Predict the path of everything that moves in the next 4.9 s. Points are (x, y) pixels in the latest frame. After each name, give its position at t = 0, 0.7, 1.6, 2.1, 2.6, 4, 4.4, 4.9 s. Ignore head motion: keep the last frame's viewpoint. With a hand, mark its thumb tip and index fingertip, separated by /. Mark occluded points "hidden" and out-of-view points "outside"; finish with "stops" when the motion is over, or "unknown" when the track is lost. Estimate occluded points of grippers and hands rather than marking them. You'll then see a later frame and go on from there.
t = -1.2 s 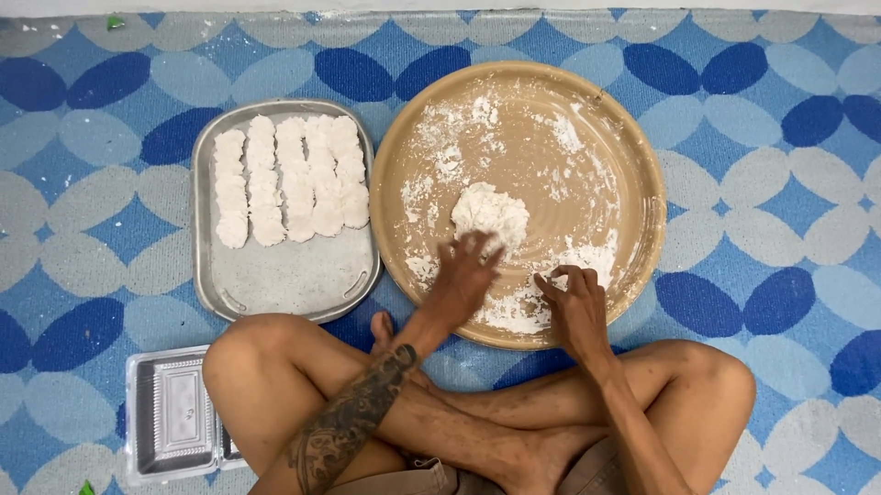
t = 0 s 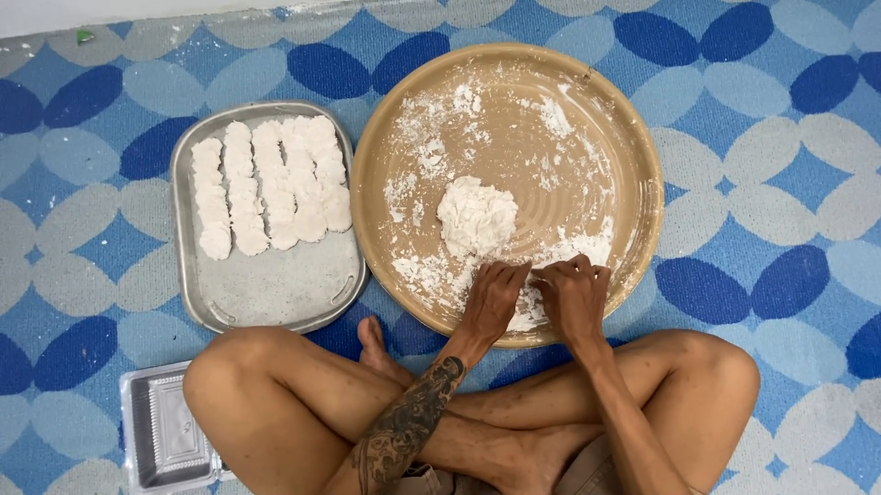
small piece of white dough: (530, 278) (528, 280) (525, 295) (526, 296) (530, 297) (523, 289) stops
left hand: (520, 281)/(527, 271) (522, 284)/(521, 282) (518, 307)/(522, 279) (515, 316)/(515, 280) (517, 324)/(517, 283) (508, 277)/(515, 271) (517, 277)/(508, 278) (518, 276)/(509, 281)
right hand: (539, 282)/(534, 279) (537, 285)/(536, 285) (544, 304)/(529, 290) (547, 300)/(529, 287) (551, 295)/(529, 280) (533, 287)/(533, 283) (527, 288)/(532, 286) (534, 284)/(532, 281)

